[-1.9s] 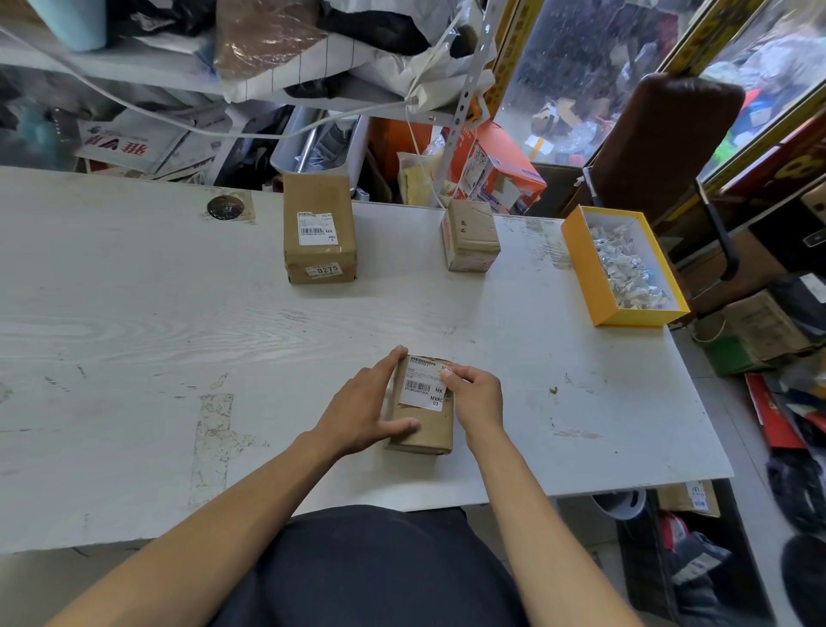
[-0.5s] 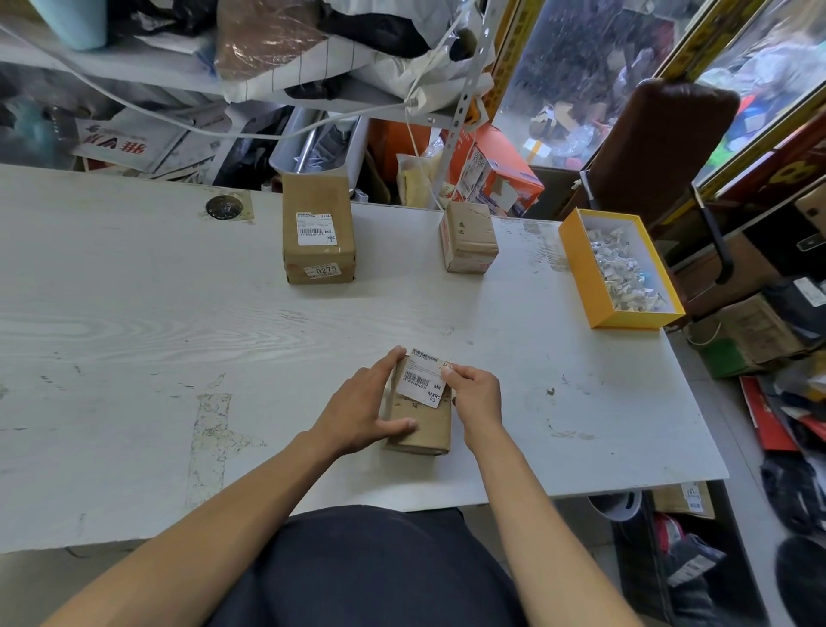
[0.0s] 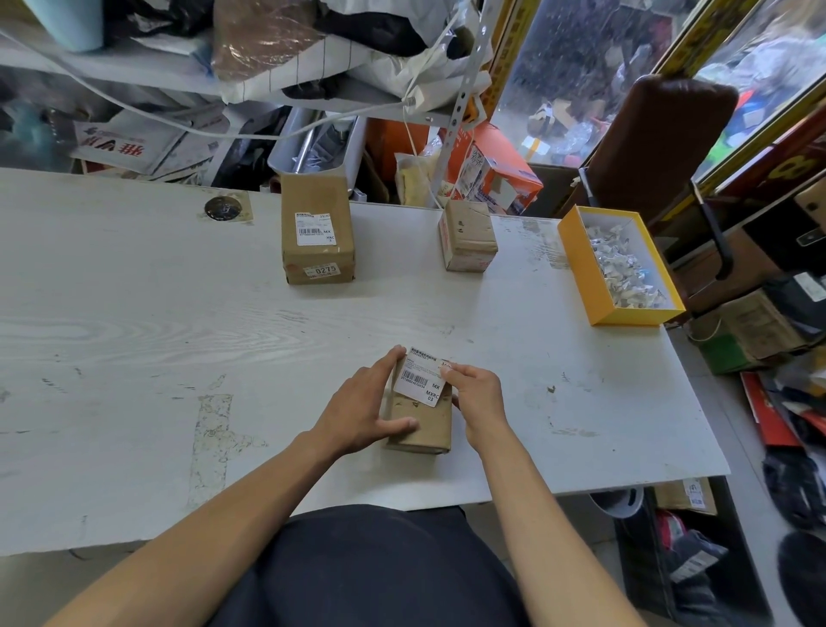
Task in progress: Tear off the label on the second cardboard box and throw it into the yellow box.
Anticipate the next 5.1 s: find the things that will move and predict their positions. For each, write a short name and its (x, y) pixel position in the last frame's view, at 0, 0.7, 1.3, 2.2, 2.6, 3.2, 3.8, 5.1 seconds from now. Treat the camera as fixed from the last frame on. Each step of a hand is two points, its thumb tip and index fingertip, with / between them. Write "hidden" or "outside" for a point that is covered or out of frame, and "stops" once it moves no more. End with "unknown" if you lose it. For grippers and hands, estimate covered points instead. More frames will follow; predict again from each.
small brown cardboard box: (421, 411) (421, 403) (420, 402) (417, 410) (398, 424) (411, 420) stops
white barcode label: (422, 376) (475, 371) hidden hidden hidden hidden hidden (449, 405)
left hand: (418, 419)/(399, 343) (418, 421)/(400, 346) (420, 437)/(403, 346) (424, 440)/(413, 365) (436, 383)/(422, 348) (423, 361)/(405, 360) (409, 415)/(392, 365) (438, 405)/(429, 413)
right hand: (443, 370)/(438, 369) (496, 368)/(492, 369) (414, 452)/(446, 349) (419, 447)/(433, 350) (412, 398)/(435, 321) (423, 359)/(441, 319) (426, 402)/(445, 346) (456, 386)/(453, 400)

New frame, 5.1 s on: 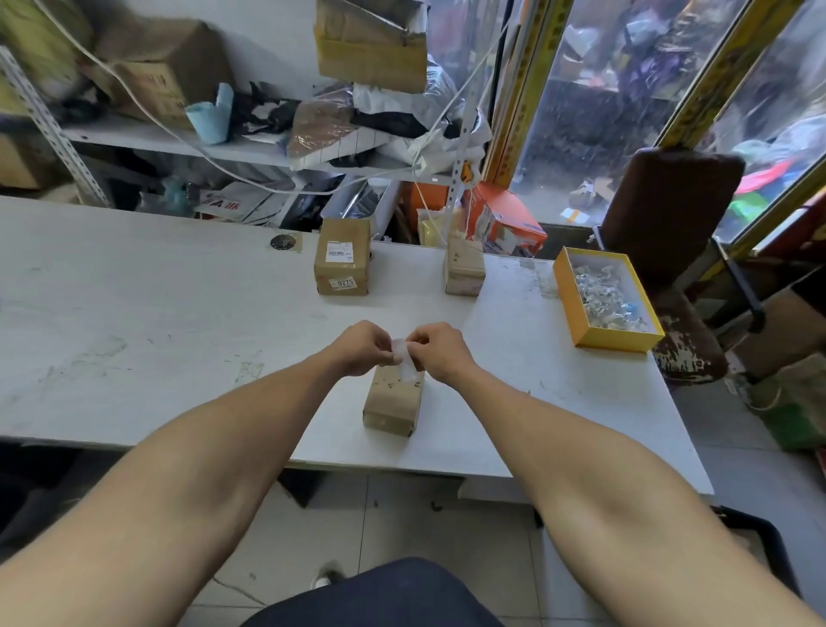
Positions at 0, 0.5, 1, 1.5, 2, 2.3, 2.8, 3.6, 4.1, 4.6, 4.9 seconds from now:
white barcode label: (404, 358) (398, 355) (400, 354) (413, 368) (425, 361) (423, 340) (452, 333) (581, 295) (625, 252) stops
left hand: (396, 358)/(389, 362) (401, 353)/(392, 356) (399, 357)/(395, 351) (403, 375)/(407, 370) (422, 353)/(408, 349) (428, 342)/(417, 336) (455, 332)/(447, 326) (585, 291)/(577, 293) (624, 250)/(623, 241) (622, 244)/(620, 243) (619, 243)/(618, 246)
right hand: (409, 343)/(406, 354) (409, 347)/(409, 340) (409, 355)/(410, 372) (417, 368)/(423, 361) (415, 367)/(422, 367) (428, 337)/(428, 348) (452, 335)/(458, 331) (613, 300)/(604, 295) (638, 255)/(631, 257) stops

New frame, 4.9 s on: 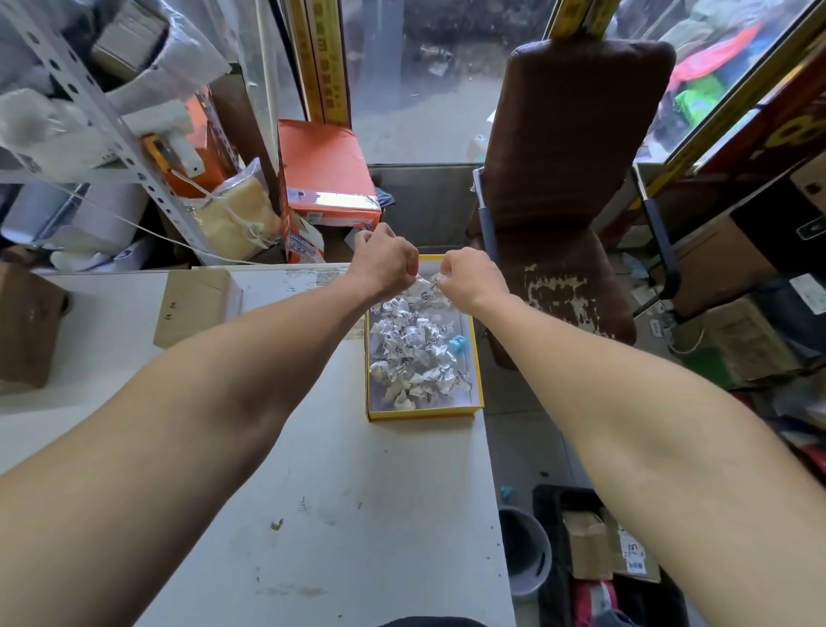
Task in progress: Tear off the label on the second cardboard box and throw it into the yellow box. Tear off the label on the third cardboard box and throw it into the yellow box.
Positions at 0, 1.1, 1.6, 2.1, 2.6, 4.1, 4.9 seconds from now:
small brown cardboard box: hidden hidden hidden (28, 595) (40, 474) (107, 326) (107, 326)
white barcode label: (429, 283) (422, 303) hidden hidden hidden hidden hidden
large cardboard box with stickers: (26, 328) (26, 328) (26, 328) (26, 328) (26, 328) (14, 325) (1, 419)
left hand: (415, 269)/(416, 273) (411, 309)/(401, 271) (231, 429)/(222, 375) outside outside outside outside
right hand: (444, 274)/(441, 277) (441, 295)/(436, 282) (304, 393)/(302, 371) outside/(21, 565) outside outside outside

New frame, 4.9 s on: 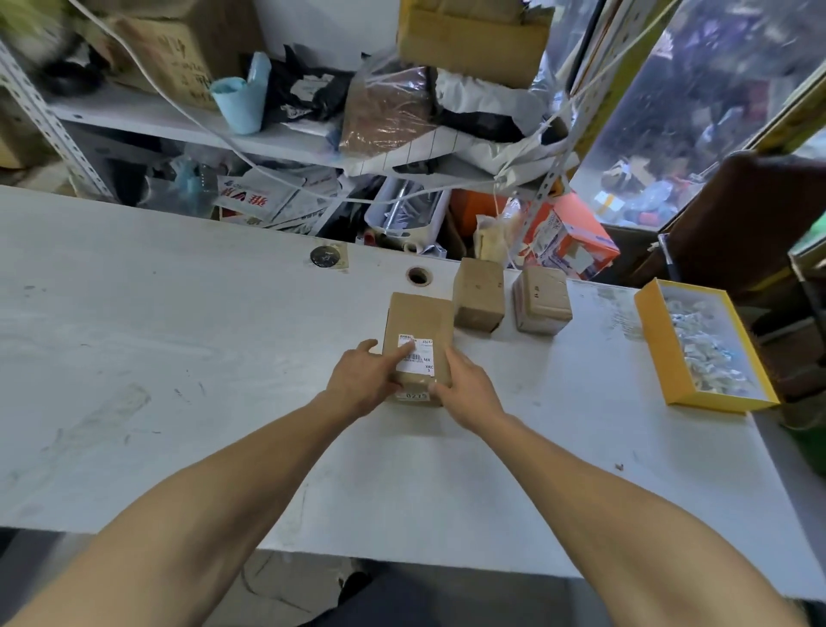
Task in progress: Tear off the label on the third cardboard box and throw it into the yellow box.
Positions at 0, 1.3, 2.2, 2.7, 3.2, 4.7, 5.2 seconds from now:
large cardboard box with stickers: (418, 345) (451, 456) (454, 446) stops
left hand: (400, 381)/(409, 336) (455, 534)/(450, 462) (448, 515)/(452, 450) (453, 505)/(455, 434) stops
right hand: (432, 383)/(434, 342) (470, 477)/(465, 469) (473, 462)/(468, 468) (469, 458)/(467, 447) (464, 465)/(464, 463) (470, 460)/(468, 467) (470, 458)/(468, 467)

